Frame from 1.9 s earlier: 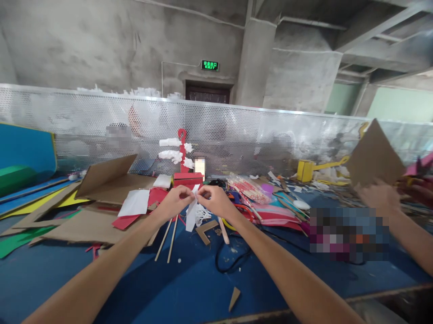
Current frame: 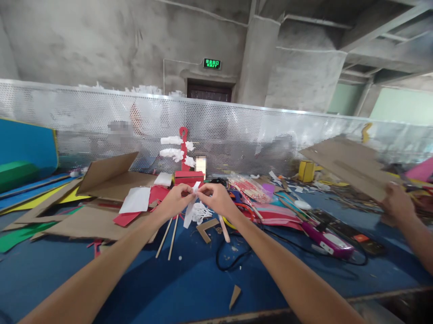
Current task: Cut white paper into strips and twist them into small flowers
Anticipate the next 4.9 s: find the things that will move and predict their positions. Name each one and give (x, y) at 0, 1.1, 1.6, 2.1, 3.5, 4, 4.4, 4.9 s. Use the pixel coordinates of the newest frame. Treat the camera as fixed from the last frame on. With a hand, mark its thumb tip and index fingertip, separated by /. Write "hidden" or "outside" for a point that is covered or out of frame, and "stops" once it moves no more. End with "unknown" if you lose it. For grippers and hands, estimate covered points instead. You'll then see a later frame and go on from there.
white paper strip: (191, 202) (194, 195) (195, 191) (194, 192) (185, 183) (191, 185) (192, 188) (192, 198)
left hand: (195, 194)/(194, 196) (193, 192)/(188, 198) (192, 194)/(193, 195) (188, 194)/(191, 193) (183, 179)/(179, 180) (186, 183)/(184, 182) (187, 190)/(185, 188) (191, 203)/(191, 197)
right hand: (199, 195)/(197, 196) (202, 195)/(200, 196) (198, 195)/(199, 197) (201, 194)/(202, 188) (181, 224)/(181, 218) (197, 191)/(198, 178) (200, 190)/(203, 190) (199, 197)/(197, 195)

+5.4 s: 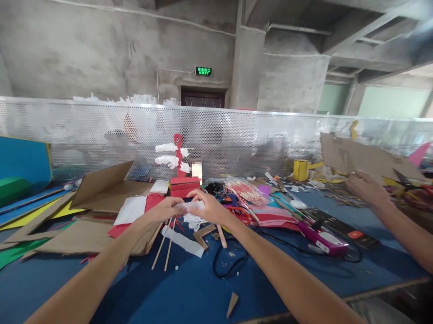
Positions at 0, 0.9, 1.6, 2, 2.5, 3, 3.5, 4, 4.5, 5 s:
left hand: (187, 211)/(186, 213) (190, 216)/(186, 221) (188, 218)/(186, 220) (186, 221)/(187, 223) (187, 221)/(188, 222) (191, 222)/(189, 224) (191, 221)/(189, 223) (192, 218)/(189, 218) (194, 216)/(193, 209) (194, 208)/(195, 206)
right hand: (190, 211)/(188, 200) (194, 213)/(189, 213) (192, 215)/(190, 214) (191, 216)/(190, 216) (196, 214)/(189, 215) (194, 213)/(187, 214) (193, 214)/(187, 214) (195, 207)/(191, 206) (196, 201)/(193, 201) (194, 207)/(192, 199)

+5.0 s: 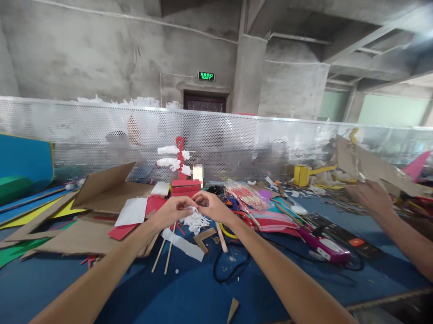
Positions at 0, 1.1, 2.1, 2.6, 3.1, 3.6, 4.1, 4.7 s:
left hand: (195, 211)/(196, 209) (190, 202)/(190, 201) (191, 202)/(191, 203) (189, 205)/(191, 202) (189, 205)/(191, 206) (191, 208)/(191, 211) (191, 209)/(191, 213) (193, 211)/(191, 215)
right hand: (195, 209)/(193, 202) (191, 214)/(195, 221) (192, 213)/(197, 216) (195, 208)/(195, 211) (195, 208)/(195, 211) (193, 211)/(194, 211) (193, 210)/(194, 210) (192, 220)/(192, 213)

